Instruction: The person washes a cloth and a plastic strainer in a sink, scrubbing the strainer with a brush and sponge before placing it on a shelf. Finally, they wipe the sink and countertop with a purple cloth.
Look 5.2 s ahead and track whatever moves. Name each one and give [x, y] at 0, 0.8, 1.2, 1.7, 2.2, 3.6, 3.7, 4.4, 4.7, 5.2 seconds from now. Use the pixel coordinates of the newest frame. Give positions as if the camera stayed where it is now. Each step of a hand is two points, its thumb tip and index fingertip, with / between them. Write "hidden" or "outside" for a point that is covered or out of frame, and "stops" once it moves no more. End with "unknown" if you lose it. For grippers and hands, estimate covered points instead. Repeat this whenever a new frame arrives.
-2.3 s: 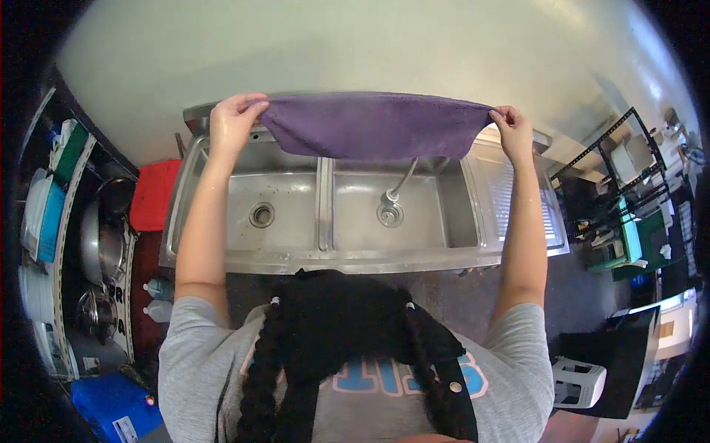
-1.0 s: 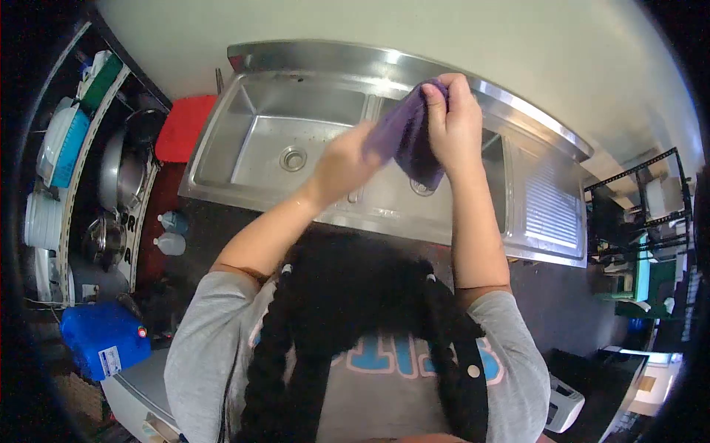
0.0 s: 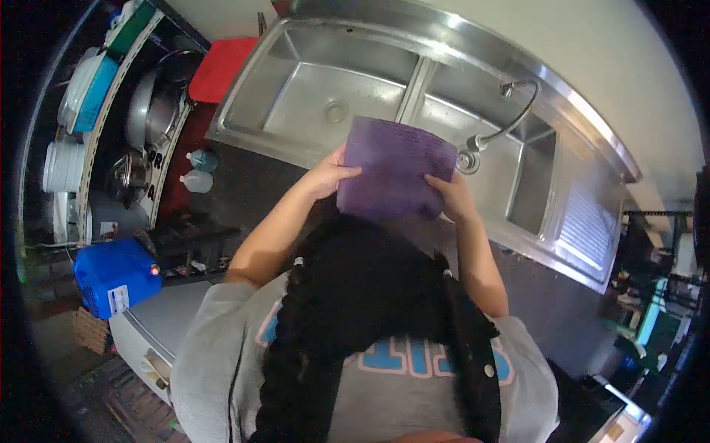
purple cloth: [396, 169] [397, 79] [394, 101] [408, 53] [426, 40] [240, 50] [230, 65] [235, 122] [216, 111] [259, 29]
left hand: [362, 172]/[369, 148] [235, 96]/[224, 87] [237, 94]/[229, 83] [235, 95]/[228, 82] [222, 88]/[220, 77] [198, 91]/[208, 89] [191, 96]/[202, 93] [191, 99]/[208, 99] [191, 107]/[209, 107] [211, 93]/[219, 92]
right hand: [428, 178]/[430, 161] [397, 81]/[407, 64] [386, 113]/[397, 94] [409, 56]/[418, 46] [420, 39]/[434, 37] [233, 54]/[229, 53] [221, 73]/[216, 70] [230, 132]/[224, 132] [211, 120]/[205, 115] [257, 28]/[256, 24]

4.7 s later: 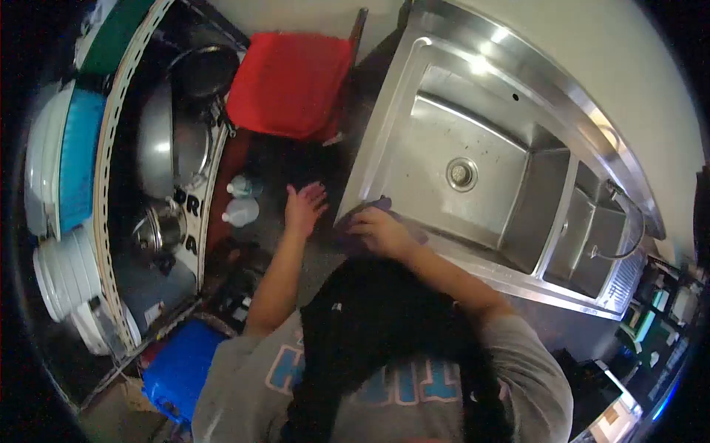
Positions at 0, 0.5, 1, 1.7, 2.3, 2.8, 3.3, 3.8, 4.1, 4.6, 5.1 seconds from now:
purple cloth: [375, 221] [408, 61] [469, 59] [517, 86] [601, 169] [587, 245] [581, 227] [585, 254] [577, 238] [583, 238] [576, 246]
left hand: [289, 181]/[319, 179] [333, 165]/[339, 159] [354, 164]/[350, 151] [350, 163]/[353, 157] [510, 198]/[507, 188] [596, 241]/[606, 233] [586, 232]/[578, 232] [594, 241]/[591, 241] [590, 233]/[586, 233] [586, 224]/[579, 215] [587, 230]/[582, 232]
right hand: [368, 235]/[356, 226] [403, 57]/[399, 46] [469, 59]/[468, 47] [516, 83]/[513, 73] [605, 164]/[605, 157] [588, 236]/[585, 229] [619, 215]/[620, 210] [591, 234]/[594, 219] [579, 239]/[578, 231] [591, 244]/[589, 238] [582, 246]/[576, 244]

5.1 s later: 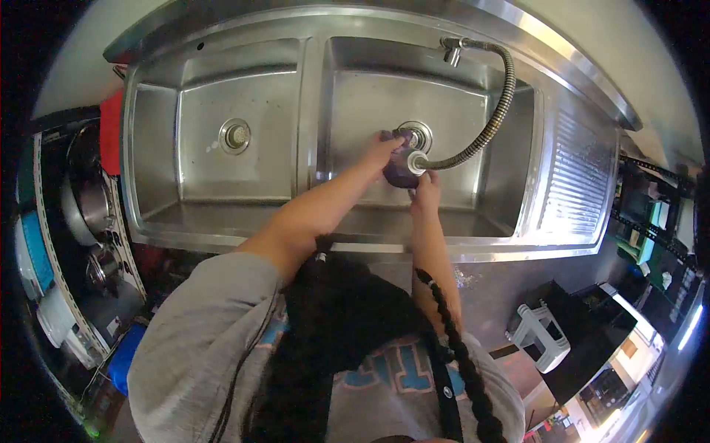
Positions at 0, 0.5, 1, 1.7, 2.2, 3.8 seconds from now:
purple cloth: [401, 164] [392, 157] [421, 155] [386, 128] [369, 145] [334, 185]
left hand: [403, 132]/[403, 138] [389, 124]/[395, 131] [418, 130]/[420, 137] [387, 118]/[381, 122] [357, 118]/[362, 132] [347, 170]/[357, 171]
right hand: [419, 160]/[413, 159] [413, 140]/[399, 136] [424, 61]/[430, 46] [414, 120]/[398, 119] [373, 135]/[370, 126] [327, 199]/[327, 181]

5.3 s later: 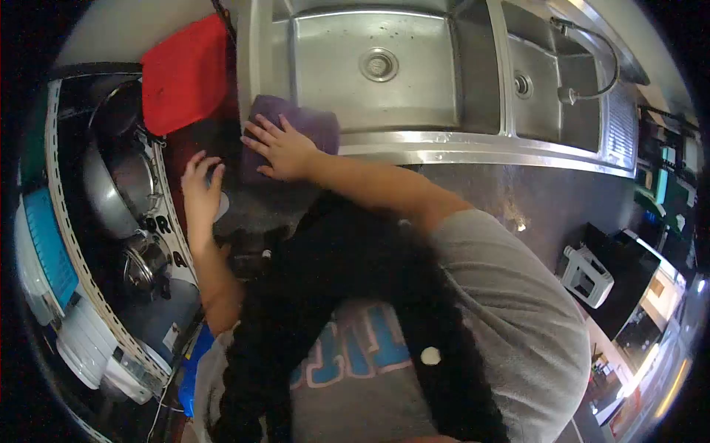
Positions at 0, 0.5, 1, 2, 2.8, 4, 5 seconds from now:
purple cloth: [291, 135] [471, 146] [393, 143] [270, 144] [522, 137] outside outside
left hand: [221, 164]/[217, 156] [285, 130]/[278, 118] [305, 149]/[298, 138] [219, 169]/[213, 160] [330, 79]/[326, 59] [269, 135]/[260, 123] [196, 114]/[194, 104]
right hand: [262, 164]/[248, 135] [449, 164]/[441, 136] [366, 163]/[356, 135] [258, 180]/[236, 169] [508, 147]/[515, 124] outside outside

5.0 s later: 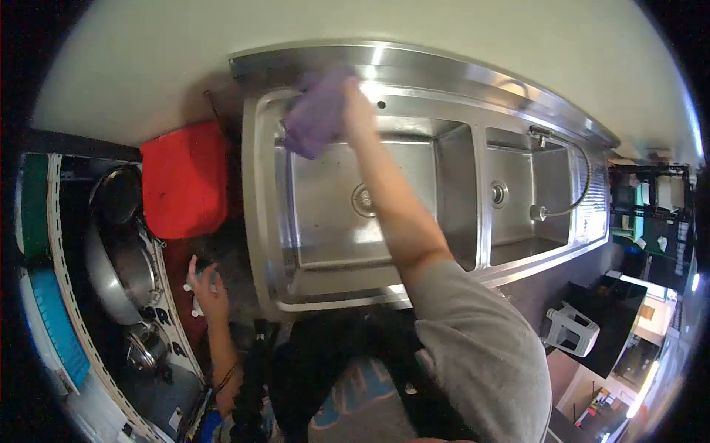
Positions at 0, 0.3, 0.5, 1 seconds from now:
purple cloth: [318, 112] [497, 91] [520, 89] [483, 77]
left hand: [218, 272]/[215, 262] [238, 249]/[236, 237] [266, 239]/[262, 227] [267, 250]/[265, 239]
right hand: [338, 83]/[340, 79] [519, 70]/[508, 68] [537, 77]/[543, 79] [466, 82]/[495, 64]

